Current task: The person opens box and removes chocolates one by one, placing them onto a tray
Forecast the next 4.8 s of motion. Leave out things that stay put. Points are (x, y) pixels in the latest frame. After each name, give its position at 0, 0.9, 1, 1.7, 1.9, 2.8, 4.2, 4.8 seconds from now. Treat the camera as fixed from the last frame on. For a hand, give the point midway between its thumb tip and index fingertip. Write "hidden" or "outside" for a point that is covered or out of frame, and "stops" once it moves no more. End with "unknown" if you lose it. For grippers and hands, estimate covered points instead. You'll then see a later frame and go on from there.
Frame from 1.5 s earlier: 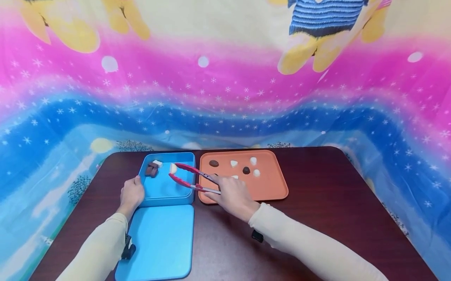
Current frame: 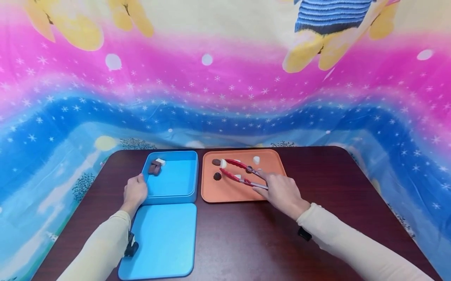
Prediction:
red-tipped metal tongs: (247, 176) (246, 171) (246, 171) (248, 167) (247, 170) (247, 173) (253, 168) (250, 171)
right hand: (257, 181) (256, 174) (255, 174) (255, 172) (257, 174) (257, 182) (263, 175) (260, 177)

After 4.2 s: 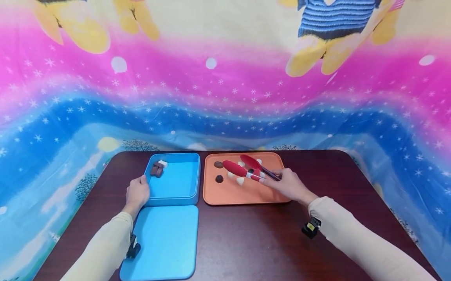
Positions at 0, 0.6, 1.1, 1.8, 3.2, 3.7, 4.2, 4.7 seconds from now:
red-tipped metal tongs: (255, 171) (252, 173) (244, 174) (220, 176) (193, 179) (186, 177) (183, 177) (181, 178)
right hand: (265, 177) (262, 180) (251, 181) (229, 184) (202, 184) (194, 180) (190, 184) (188, 187)

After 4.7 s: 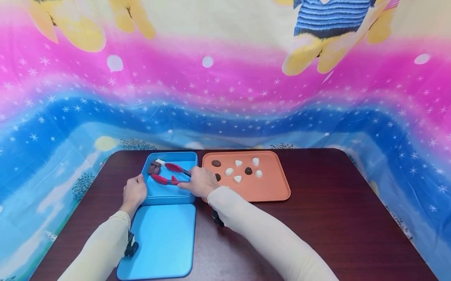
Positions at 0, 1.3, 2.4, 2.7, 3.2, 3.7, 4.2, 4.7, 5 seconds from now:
red-tipped metal tongs: (178, 176) (176, 176) (198, 175) (212, 177) (230, 185) (247, 189) (255, 192) (253, 191) (251, 189)
brown oval chocolate: (156, 171) (155, 169) (173, 163) (187, 165) (204, 174) (219, 181) (230, 187) (228, 187) (226, 187)
right hand: (186, 185) (182, 185) (208, 181) (222, 184) (241, 191) (256, 195) (266, 200) (263, 199) (261, 197)

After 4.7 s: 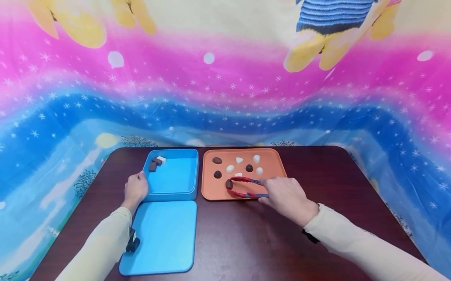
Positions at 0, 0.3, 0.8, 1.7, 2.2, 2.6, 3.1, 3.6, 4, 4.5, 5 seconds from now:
red-tipped metal tongs: (254, 188) (252, 186) (246, 179) (233, 174) (218, 176) (207, 175) (198, 173) (190, 171) (186, 170) (183, 165) (182, 165)
right hand: (265, 196) (262, 194) (256, 184) (240, 180) (225, 180) (217, 184) (206, 182) (198, 178) (193, 176) stops

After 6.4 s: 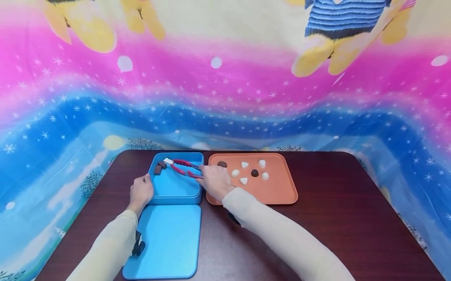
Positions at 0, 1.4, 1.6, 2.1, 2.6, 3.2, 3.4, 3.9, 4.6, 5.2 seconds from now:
red-tipped metal tongs: (190, 169) (211, 183) (216, 185) (226, 188) (241, 195) (260, 196) (267, 198) (285, 197) stops
white rectangular chocolate: (168, 162) (182, 171) (186, 172) (195, 174) (209, 179) (227, 180) (234, 180) (252, 177) (257, 180) (257, 181)
right hand: (199, 175) (223, 190) (227, 192) (238, 195) (253, 201) (273, 204) (279, 206) (297, 206) (299, 204) (300, 202)

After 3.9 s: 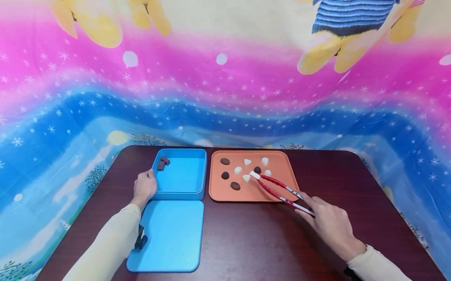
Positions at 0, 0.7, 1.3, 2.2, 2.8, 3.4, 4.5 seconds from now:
red-tipped metal tongs: (288, 195) (290, 194) (289, 193) (289, 194) (277, 192) (257, 190) (228, 183)
right hand: (300, 204) (302, 202) (304, 200) (299, 200) (284, 200) (264, 196) (236, 188)

